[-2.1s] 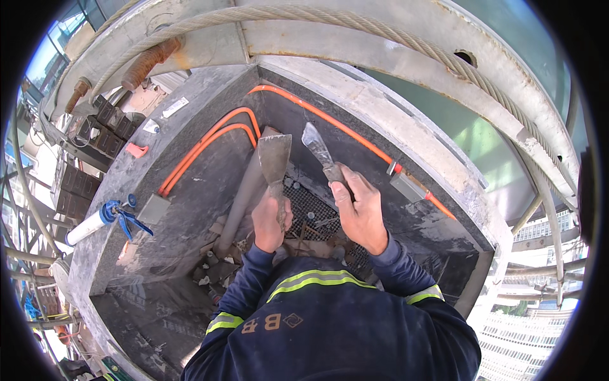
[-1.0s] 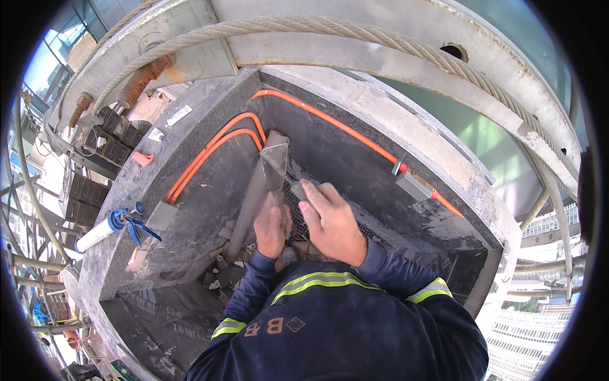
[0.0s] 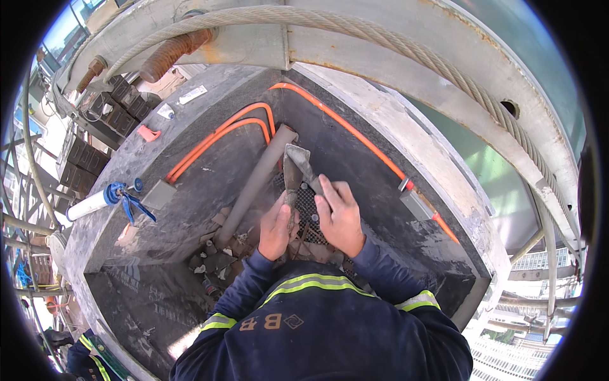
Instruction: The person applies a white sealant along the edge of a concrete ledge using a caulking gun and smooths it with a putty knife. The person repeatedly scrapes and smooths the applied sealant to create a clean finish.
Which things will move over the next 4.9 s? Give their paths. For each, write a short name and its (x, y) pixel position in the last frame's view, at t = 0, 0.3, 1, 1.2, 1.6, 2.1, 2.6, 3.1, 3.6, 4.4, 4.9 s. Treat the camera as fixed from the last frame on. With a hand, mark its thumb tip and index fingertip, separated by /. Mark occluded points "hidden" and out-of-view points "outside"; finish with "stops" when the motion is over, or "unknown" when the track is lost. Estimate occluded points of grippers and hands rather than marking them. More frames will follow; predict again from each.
wide putty knife: (292, 179) (301, 184) (286, 160) (281, 174) (300, 173) (303, 165) (308, 165) (314, 166) (313, 163) (283, 156) (284, 160)
narrow putty knife: (308, 174) (323, 165) (290, 199) (319, 152) (312, 164) (326, 165) (334, 158) (337, 154) (335, 152) (329, 151) (321, 167)
left hand: (285, 203)/(291, 188) (287, 209)/(298, 194) (276, 202)/(278, 181) (275, 208)/(273, 188) (294, 208)/(290, 187) (300, 196)/(297, 174) (300, 196)/(295, 175) (301, 193)/(297, 172) (297, 188)/(294, 167) (278, 184)/(274, 165) (280, 191)/(276, 174)
right hand: (320, 199)/(323, 177) (341, 174)/(326, 185) (312, 202)/(301, 216) (319, 176)/(315, 170) (318, 188)/(323, 171) (331, 185)/(337, 168) (335, 183)/(340, 164) (334, 181)/(340, 161) (333, 179)/(336, 161) (334, 172)/(335, 158) (323, 186)/(332, 165)

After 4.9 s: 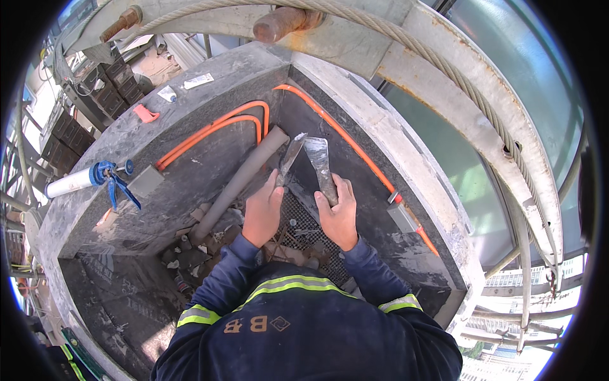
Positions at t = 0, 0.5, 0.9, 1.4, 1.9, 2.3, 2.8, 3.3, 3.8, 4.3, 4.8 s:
wide putty knife: (287, 161) (304, 174) (303, 165) (310, 157) (312, 157) (313, 160) (331, 171) (332, 175) (312, 173) stops
narrow putty knife: (323, 172) (325, 167) (323, 167) (331, 165) (337, 163) (339, 165) (351, 163) (345, 147) (353, 154) (340, 147) (347, 152)
left hand: (281, 191)/(276, 174) (292, 203)/(288, 183) (294, 195)/(291, 179) (302, 188)/(299, 175) (305, 187)/(303, 169) (302, 186)/(301, 170) (315, 194)/(314, 174) (314, 197)/(312, 177) (297, 202)/(295, 179) (304, 213)/(300, 187) (301, 207)/(297, 182)
right hand: (323, 190)/(333, 172) (320, 191)/(327, 174) (324, 188)/(331, 169) (332, 186)/(339, 167) (335, 184)/(343, 167) (336, 186)/(344, 168) (342, 181)/(349, 164) (336, 182)/(344, 166) (344, 175)/(347, 176) (332, 173)/(341, 154) (337, 177)/(343, 158)

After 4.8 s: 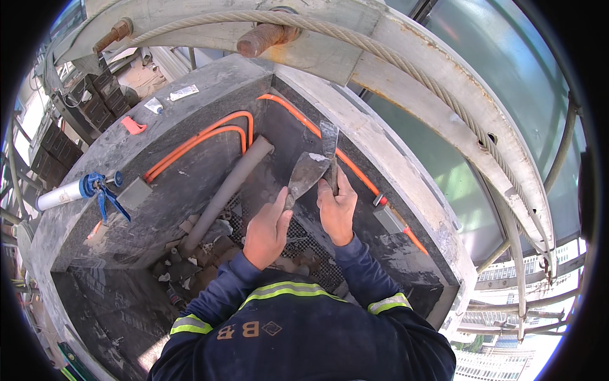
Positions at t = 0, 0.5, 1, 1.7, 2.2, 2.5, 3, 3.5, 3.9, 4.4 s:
wide putty knife: (301, 182) (307, 183) (298, 179) (298, 178) (305, 181) (297, 179) (296, 181) (292, 171) (278, 156) (275, 162)
narrow putty knife: (331, 157) (331, 149) (332, 161) (339, 154) (325, 163) (337, 159) (333, 165) (315, 179) (319, 176) (308, 182)
left hand: (288, 212)/(284, 189) (294, 213)/(290, 190) (285, 205)/(286, 192) (289, 213)/(285, 191) (291, 212)/(289, 195) (284, 213)/(281, 192) (285, 215)/(279, 191) (285, 209)/(282, 185) (268, 188)/(267, 173) (270, 199)/(266, 180)
right hand: (323, 182)/(328, 164) (322, 180)/(335, 157) (319, 188)/(334, 165) (326, 182)/(342, 159) (319, 190)/(332, 167) (326, 187)/(335, 165) (326, 192)/(338, 169) (311, 202)/(320, 177) (318, 199)/(322, 180) (310, 204)/(317, 182)

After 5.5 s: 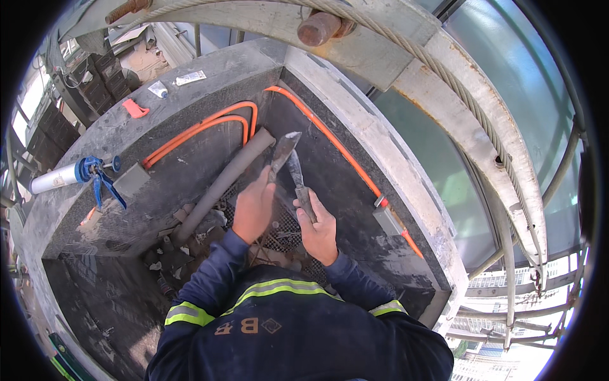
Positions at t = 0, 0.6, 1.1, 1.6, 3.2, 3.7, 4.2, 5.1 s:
wide putty knife: (280, 157) (252, 168) (299, 186) (249, 207) (285, 211) (295, 219) (300, 220) (268, 222)
narrow putty knife: (301, 188) (293, 179) (294, 188) (443, 249) (444, 240) (443, 253) (450, 269) (439, 239)
left hand: (275, 190)/(269, 168) (258, 200)/(239, 180) (275, 222)/(271, 201) (243, 222)/(244, 206) (277, 225)/(279, 211) (287, 234)/(289, 220) (293, 232)/(292, 221) (263, 233)/(259, 223)
right hand: (307, 205)/(312, 186) (308, 194)/(293, 189) (311, 207)/(301, 192) (442, 262)/(442, 256) (447, 250)/(447, 240) (446, 263)/(447, 254) (453, 279)/(454, 269) (437, 248)/(437, 247)

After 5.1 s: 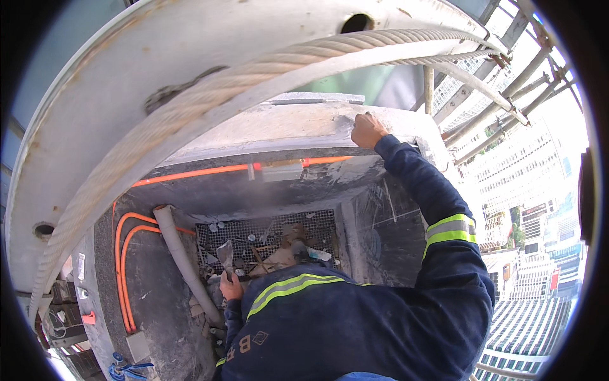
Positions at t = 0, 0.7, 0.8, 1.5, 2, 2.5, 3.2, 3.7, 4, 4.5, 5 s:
wide putty knife: (227, 262) (218, 260) (217, 261) (221, 260) (223, 265) (223, 262) (232, 261) (234, 254) (231, 258) (225, 260) (226, 242)
narrow putty knife: (351, 121) (371, 119) (371, 120) (362, 119) (356, 118) (359, 119) (335, 124) (349, 115) (352, 110) (369, 94) (325, 117)
left hand: (233, 273)/(224, 269) (223, 272)/(215, 267) (223, 273)/(215, 268) (227, 272)/(219, 268) (229, 276)/(221, 272) (229, 275)/(219, 271) (239, 271)/(229, 270) (243, 265)/(233, 263) (240, 269)/(229, 267) (234, 270)/(224, 269) (232, 257)/(221, 252)
right hand: (358, 131)/(359, 128) (375, 122)/(382, 126) (377, 122)/(382, 128) (345, 134)/(350, 136) (367, 119)/(367, 120) (371, 123)/(369, 119) (337, 118)/(352, 114) (349, 108)/(360, 101) (352, 104)/(361, 98) (370, 89)/(381, 89) (328, 110)/(339, 105)

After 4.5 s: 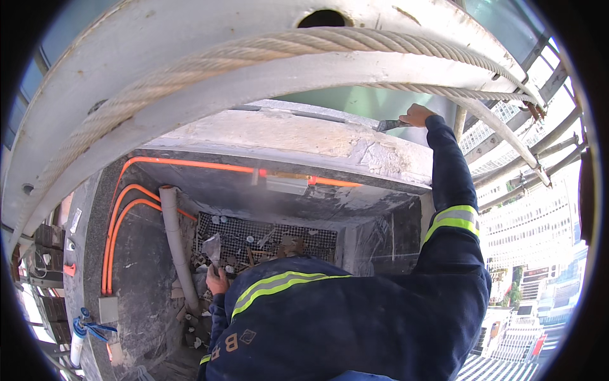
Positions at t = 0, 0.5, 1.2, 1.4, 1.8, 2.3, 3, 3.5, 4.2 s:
wide putty knife: (214, 255) (218, 238) (224, 248) (224, 249) (225, 244) (219, 245) (195, 256) (185, 297) (238, 280)
narrow putty knife: (394, 124) (343, 138) (381, 150) (390, 146) (379, 146) (403, 153) (298, 177) (190, 230) (204, 214)
left hand: (220, 267)/(211, 263) (220, 254)/(212, 246) (228, 261)/(219, 255) (230, 261)/(221, 256) (229, 258)/(220, 253) (224, 258)/(215, 253) (204, 268)/(194, 264) (194, 308)/(190, 307) (241, 287)/(243, 286)
right hand: (396, 118)/(408, 121) (347, 132)/(360, 128) (383, 144)/(397, 145) (393, 138)/(406, 142) (381, 137)/(395, 142) (406, 151)/(418, 152) (303, 185)/(305, 181) (191, 229)/(194, 235) (204, 217)/(204, 213)

